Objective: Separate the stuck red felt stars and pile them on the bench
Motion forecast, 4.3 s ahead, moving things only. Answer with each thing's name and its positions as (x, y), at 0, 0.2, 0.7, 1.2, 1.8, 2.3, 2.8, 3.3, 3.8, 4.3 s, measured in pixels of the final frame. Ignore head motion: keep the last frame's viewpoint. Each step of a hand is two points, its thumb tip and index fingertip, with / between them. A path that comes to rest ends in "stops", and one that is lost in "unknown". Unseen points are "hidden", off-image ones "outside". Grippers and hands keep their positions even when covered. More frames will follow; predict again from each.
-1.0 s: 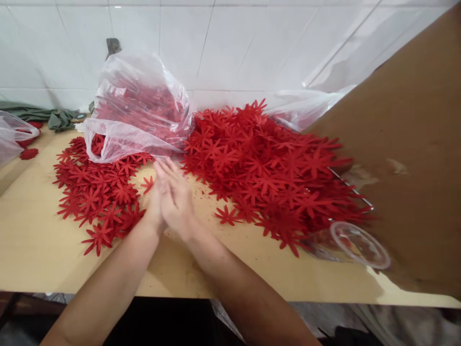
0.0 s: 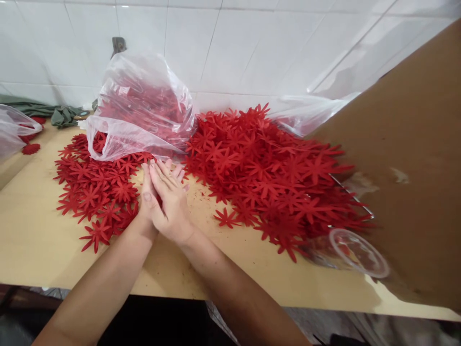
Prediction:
left hand: (153, 173)/(167, 158) (173, 172)/(188, 165) (171, 174)/(182, 160) (173, 173)/(186, 163) (160, 166)/(170, 153) (155, 161)/(171, 151) (143, 159)/(170, 158) (137, 161)/(165, 156) (142, 165)/(167, 159) (146, 164)/(169, 159)
right hand: (150, 190)/(148, 163) (181, 173)/(173, 155) (176, 176)/(168, 156) (169, 180)/(161, 157) (162, 185)/(152, 161) (155, 185)/(147, 164) (153, 183)/(151, 161) (149, 192)/(147, 163) (154, 188)/(150, 164) (155, 184)/(149, 163)

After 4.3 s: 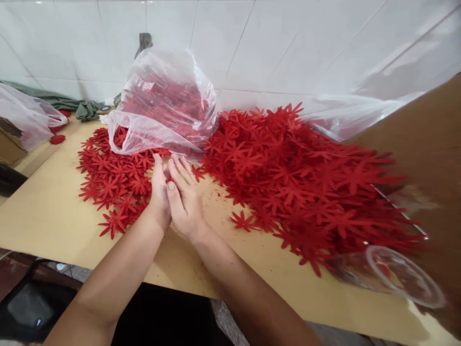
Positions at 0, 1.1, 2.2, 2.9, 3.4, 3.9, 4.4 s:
stack of stuck red felt stars: (169, 180) (198, 181) (195, 173) (197, 169) (197, 169) (197, 169) (188, 175)
small clump of red felt stars: hidden hidden (198, 187) (198, 187) (198, 187) (198, 187) (185, 187)
left hand: (166, 157)/(189, 153) (199, 167)/(208, 166) (187, 169)/(193, 163) (189, 165)/(193, 159) (193, 160)/(204, 160) (154, 148)/(182, 148) (172, 157)/(181, 159)
right hand: (175, 177)/(169, 156) (215, 159)/(202, 162) (201, 172)/(198, 172) unknown

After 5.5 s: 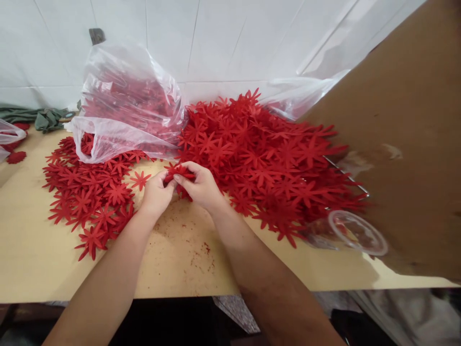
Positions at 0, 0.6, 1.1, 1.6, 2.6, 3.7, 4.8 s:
red felt star: hidden hidden hidden (188, 165) (199, 153) hidden hidden
left hand: (179, 179)/(180, 176) (176, 176)/(178, 174) (170, 181)/(172, 170) (184, 176)/(178, 174) (186, 175)/(180, 174) (183, 178)/(181, 177) (184, 180)/(184, 172)
right hand: (174, 176)/(174, 172) (189, 162)/(191, 164) (180, 170)/(183, 165) (182, 166)/(186, 171) (194, 157)/(201, 160) unknown

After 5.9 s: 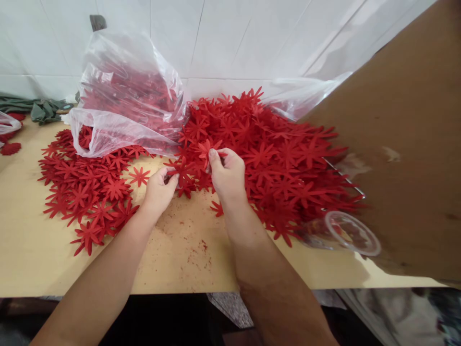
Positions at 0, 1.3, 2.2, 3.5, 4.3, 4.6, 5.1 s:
red felt star: hidden (191, 159) (227, 154) hidden hidden hidden hidden
left hand: (177, 176)/(182, 171) (182, 172)/(182, 167) (167, 167)/(168, 166) (184, 177)/(182, 170) (177, 174)/(178, 171) (176, 173)/(175, 165) (177, 166)/(178, 170)
right hand: (207, 149)/(208, 161) (183, 159)/(188, 174) (219, 152)/(229, 143) (186, 160)/(189, 171) (179, 167)/(182, 158) (183, 163)/(184, 170) (169, 176)/(171, 177)

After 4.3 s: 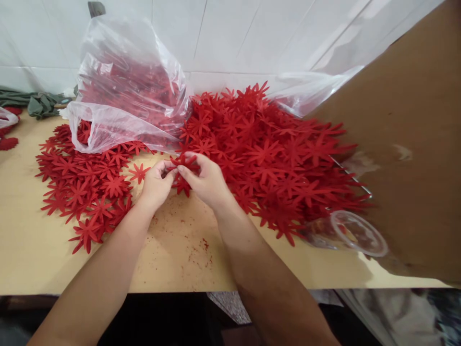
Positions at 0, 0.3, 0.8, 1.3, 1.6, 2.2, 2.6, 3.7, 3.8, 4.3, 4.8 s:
stack of stuck red felt stars: (179, 163) (178, 165) (177, 167) (154, 161) (162, 162) (179, 169) (168, 165) (170, 168) (170, 168) (172, 165) (173, 165)
red felt star: hidden hidden hidden (179, 165) (199, 153) (196, 152) (189, 155) hidden hidden hidden hidden
red felt star: hidden hidden hidden hidden hidden hidden hidden hidden hidden (197, 154) (209, 147)
left hand: (178, 171)/(179, 168) (178, 170)/(176, 162) (178, 163)/(179, 167) (152, 152)/(150, 160) (160, 156)/(158, 163) (198, 176)/(188, 162) (178, 168)/(176, 163) (180, 169)/(178, 168) (181, 169)/(178, 167) (178, 164)/(174, 170) (183, 164)/(179, 168)
right hand: (181, 164)/(183, 155) (185, 160)/(185, 167) (170, 173)/(172, 174) (177, 165)/(185, 173) (190, 152)/(198, 172) (191, 152)/(190, 166) (185, 157)/(185, 160) (232, 142)/(258, 128) (215, 147)/(225, 136) (195, 148)/(195, 158) (210, 141)/(216, 165)

